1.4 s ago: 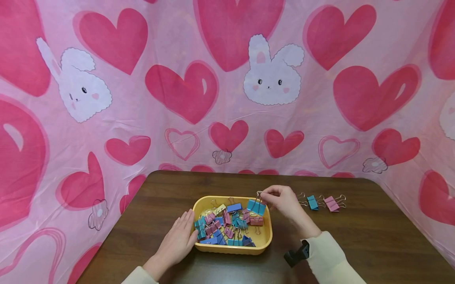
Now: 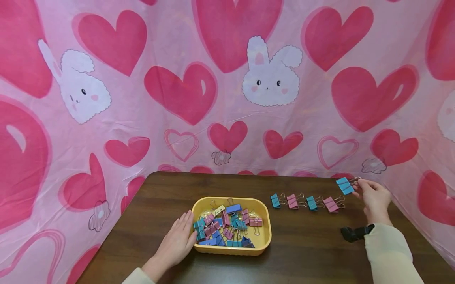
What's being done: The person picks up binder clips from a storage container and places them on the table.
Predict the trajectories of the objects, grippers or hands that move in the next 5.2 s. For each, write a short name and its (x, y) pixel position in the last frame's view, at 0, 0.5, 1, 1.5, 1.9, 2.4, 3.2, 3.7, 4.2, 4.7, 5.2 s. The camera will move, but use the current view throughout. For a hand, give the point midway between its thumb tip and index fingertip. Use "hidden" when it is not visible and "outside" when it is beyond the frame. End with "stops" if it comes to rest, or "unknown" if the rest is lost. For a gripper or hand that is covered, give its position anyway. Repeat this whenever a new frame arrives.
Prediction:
teal binder clip: (345, 186) (353, 200) (351, 207) stops
right hand: (362, 181) (369, 195) (367, 204) (365, 203) (369, 192) (342, 169) (282, 170) (254, 192) (238, 219) (235, 229) (236, 236)

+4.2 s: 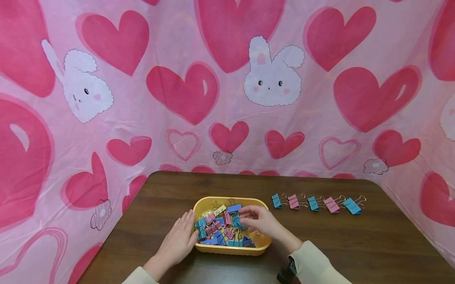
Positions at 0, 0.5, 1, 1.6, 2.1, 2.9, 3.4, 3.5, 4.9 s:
teal binder clip: (235, 243) (235, 243) (235, 243) (236, 238) (247, 216) (280, 207) (280, 214) stops
right hand: (239, 219) (236, 229) (237, 236) (240, 228) (259, 209) (295, 205) (294, 211) (294, 211) (288, 196)

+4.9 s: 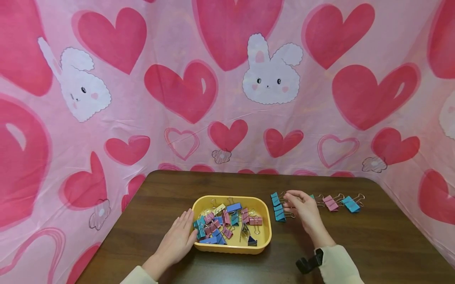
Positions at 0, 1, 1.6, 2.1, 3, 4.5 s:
right hand: (287, 195) (243, 200) (227, 208) (224, 211) (220, 214) (235, 209)

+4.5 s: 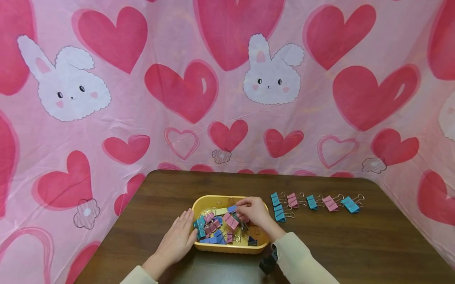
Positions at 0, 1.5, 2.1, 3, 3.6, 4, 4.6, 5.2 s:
pink binder clip: (231, 221) (288, 200) (301, 212) (299, 216) stops
right hand: (235, 209) (302, 196) (314, 206) (315, 210) (312, 196) (294, 192) (262, 200) (244, 207)

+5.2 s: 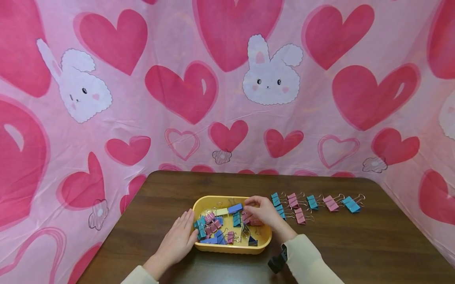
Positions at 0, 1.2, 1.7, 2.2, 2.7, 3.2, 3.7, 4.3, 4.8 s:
teal binder clip: (237, 220) (236, 222) (232, 224) (232, 215) (236, 210) (253, 201) (278, 194) (316, 201) (320, 213)
right hand: (244, 207) (239, 217) (238, 216) (242, 209) (248, 204) (264, 195) (293, 189) (331, 198) (332, 208)

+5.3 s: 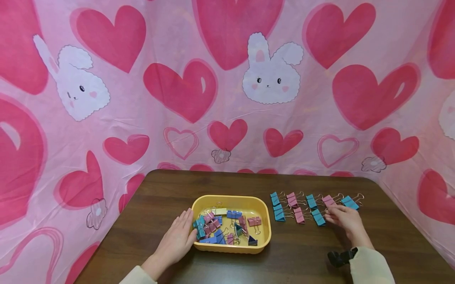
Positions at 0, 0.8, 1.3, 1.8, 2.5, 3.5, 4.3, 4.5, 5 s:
right hand: (331, 211) (331, 203) (310, 190) (282, 192) (247, 207) (238, 220) (240, 216) (244, 213) (245, 213)

